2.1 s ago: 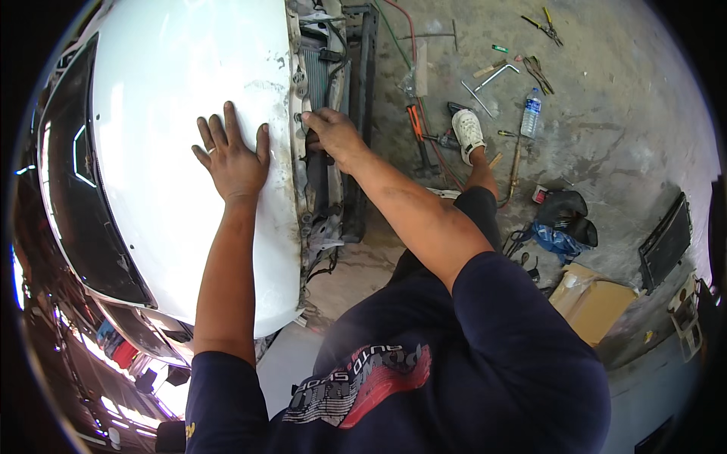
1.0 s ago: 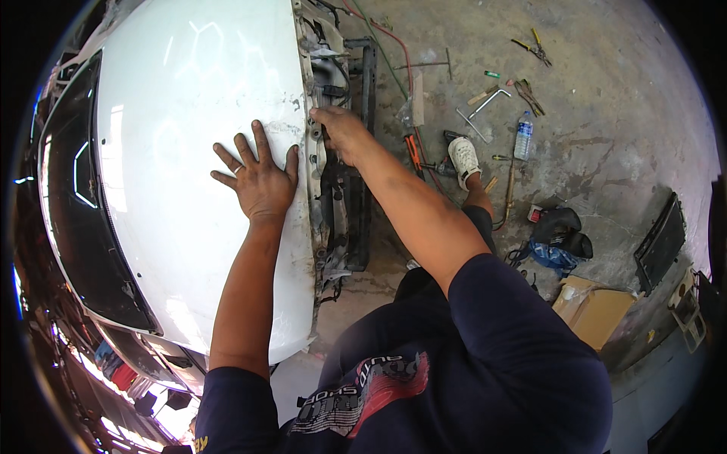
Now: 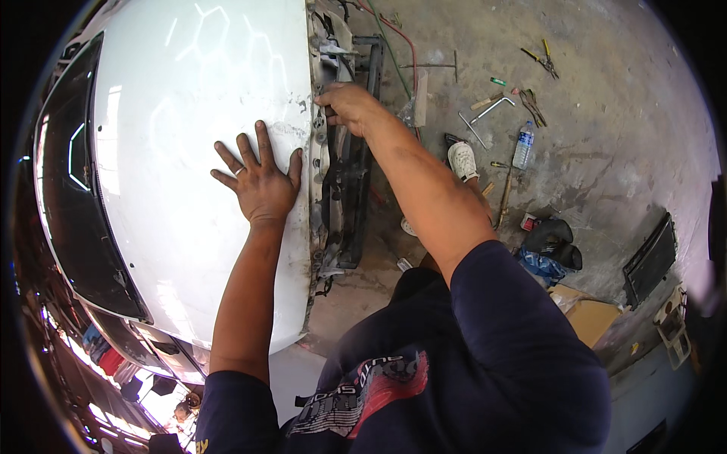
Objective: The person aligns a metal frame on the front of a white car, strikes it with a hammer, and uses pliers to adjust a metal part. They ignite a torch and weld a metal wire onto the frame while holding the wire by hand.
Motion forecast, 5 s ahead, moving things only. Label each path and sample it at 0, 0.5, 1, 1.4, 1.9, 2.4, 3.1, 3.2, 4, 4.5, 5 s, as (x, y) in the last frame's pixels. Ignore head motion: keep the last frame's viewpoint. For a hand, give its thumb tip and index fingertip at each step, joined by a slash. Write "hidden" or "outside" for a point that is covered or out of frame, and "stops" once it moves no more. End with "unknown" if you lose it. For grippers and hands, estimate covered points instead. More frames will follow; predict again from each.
left hand: (294, 154)/(258, 123) (300, 154)/(262, 123) (298, 161)/(260, 129) (300, 158)/(264, 127) (303, 180)/(274, 148) (301, 200)/(273, 172) stops
right hand: (313, 98)/(311, 101) (321, 83)/(319, 87) (314, 46)/(312, 57) (321, 54)/(330, 64) (342, 240)/(341, 236) (324, 253)/(311, 243) (320, 244)/(313, 246) (321, 244)/(313, 246) (326, 234)/(309, 234) (342, 244)/(334, 250) (477, 274)/(492, 252)

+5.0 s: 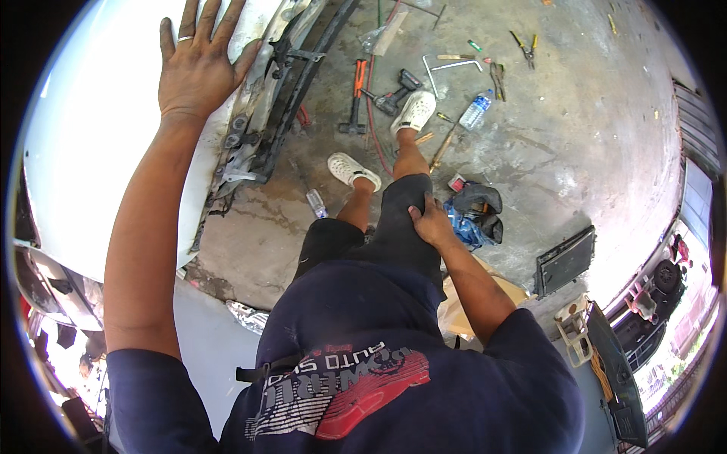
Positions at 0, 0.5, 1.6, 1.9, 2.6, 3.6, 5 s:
left hand: (250, 37)/outside (246, 46)/(241, 0) (231, 52)/(220, 3) (234, 46)/outside (213, 53)/(187, 11) (220, 60)/(176, 13) (211, 32)/(183, 10)
right hand: (411, 210)/(430, 192) (403, 212)/(413, 193) (385, 181)/(383, 174) (331, 87)/(318, 87) (222, 10)/(202, 13) (217, 10)/(201, 13) (286, 10)/(270, 3)

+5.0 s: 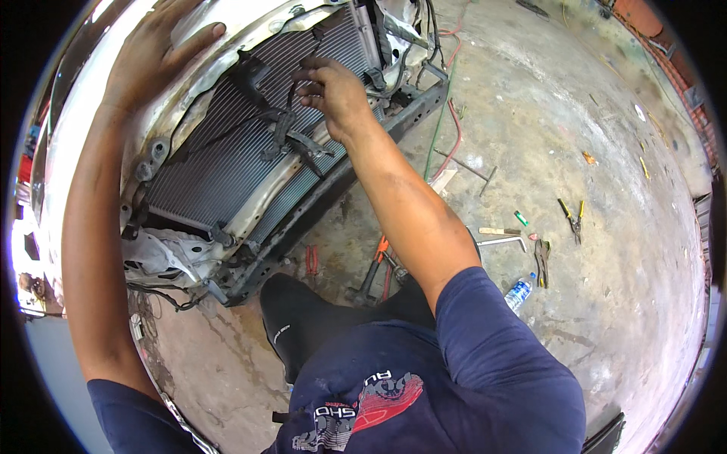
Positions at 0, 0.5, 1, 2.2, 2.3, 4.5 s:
sledgehammer with orange and black handle: (374, 268) (374, 268) (374, 268) (374, 268) (374, 268) (376, 246)
left hand: (216, 33)/outside (214, 56)/(196, 38) (144, 235)/(159, 208) (122, 295)/(129, 274) (125, 296)/(132, 275) unknown
right hand: (312, 73)/(302, 64) (283, 135)/(293, 102) (295, 128)/(305, 92) (293, 135)/(303, 96) (292, 137)/(302, 98) (384, 264)/(383, 262)

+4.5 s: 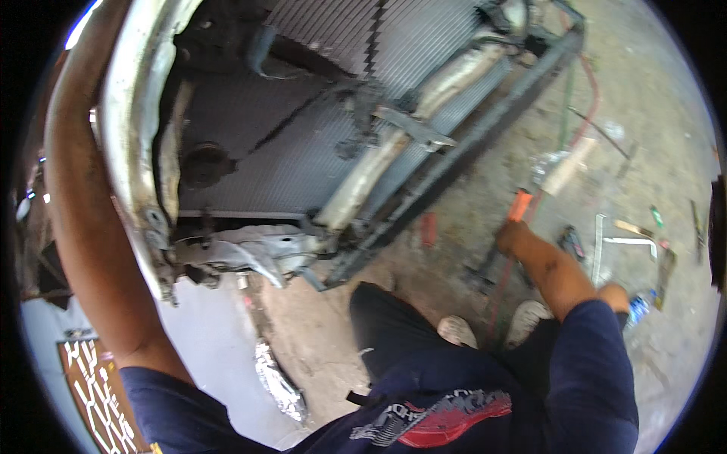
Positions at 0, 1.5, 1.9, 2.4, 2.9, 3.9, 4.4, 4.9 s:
sledgehammer with orange and black handle: (505, 235) (502, 265) (425, 290) (371, 281) (296, 269) (289, 293) (323, 277) (473, 257)
right hand: (509, 245)/(508, 241) (492, 280)/(492, 273) (425, 330)/(411, 301) (390, 231)/(380, 252) (275, 197)/(281, 237) (230, 223)/(242, 258) (234, 227)/(246, 260) (410, 239)/(408, 258)

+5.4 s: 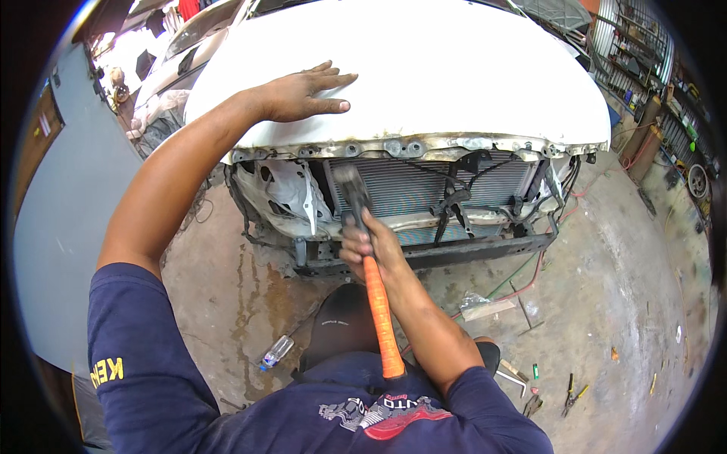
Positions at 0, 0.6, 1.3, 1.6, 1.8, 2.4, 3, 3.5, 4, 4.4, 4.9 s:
sledgehammer with orange and black handle: (370, 270) (368, 302) (490, 244) (467, 232) (478, 231) (471, 229) (487, 433) outside outside outside hidden
rusty locking pliers: (533, 404) (533, 404) (533, 404) (533, 404) (533, 404) (533, 404) (533, 404) (533, 404) (533, 412) (529, 411) (530, 351)
left hand: (348, 111)/(348, 74) (353, 123)/(346, 74) (401, 150)/(421, 167) (413, 141)/(430, 158) (410, 144)/(425, 161) (396, 147)/(415, 155) (370, 116)/(379, 113) (361, 107)/(373, 110) (365, 114)/(373, 109) (387, 118)/(400, 125) (453, 201)/(461, 208)
right hand: (367, 213)/(356, 226) (356, 257)/(349, 271) (474, 226)/(488, 218) (458, 209)/(473, 200) (461, 205)/(473, 197) (462, 225)/(472, 218) (473, 428)/(477, 426) outside (513, 434)/(525, 434) (508, 427)/(513, 432) (511, 381)/(513, 383)

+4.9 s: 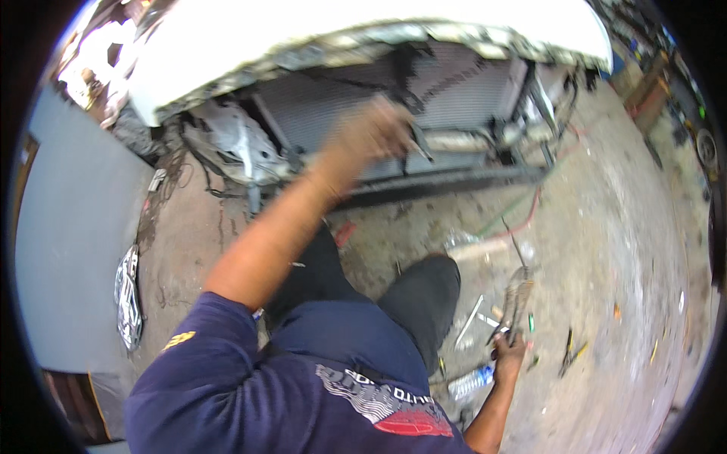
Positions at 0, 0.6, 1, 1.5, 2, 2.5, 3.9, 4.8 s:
rusty locking pliers: (515, 306) (320, 253) (300, 248) (296, 245) (302, 248) (355, 229) (371, 119) (365, 118)
left hand: (383, 112)/(405, 123) (276, 191)/(298, 196) (231, 193)/(254, 203) (233, 193)/(253, 200) (238, 191)/(262, 200) (311, 123)/(359, 120) (319, 61)/(336, 82) (295, 62)/(314, 72)
right hand: (496, 337)/(499, 339) (365, 283)/(370, 268) (380, 252)/(366, 272) (381, 255)/(362, 276) (388, 268)/(361, 280) (343, 296)/(326, 242) (346, 162)/(349, 130) (353, 165)/(354, 128)

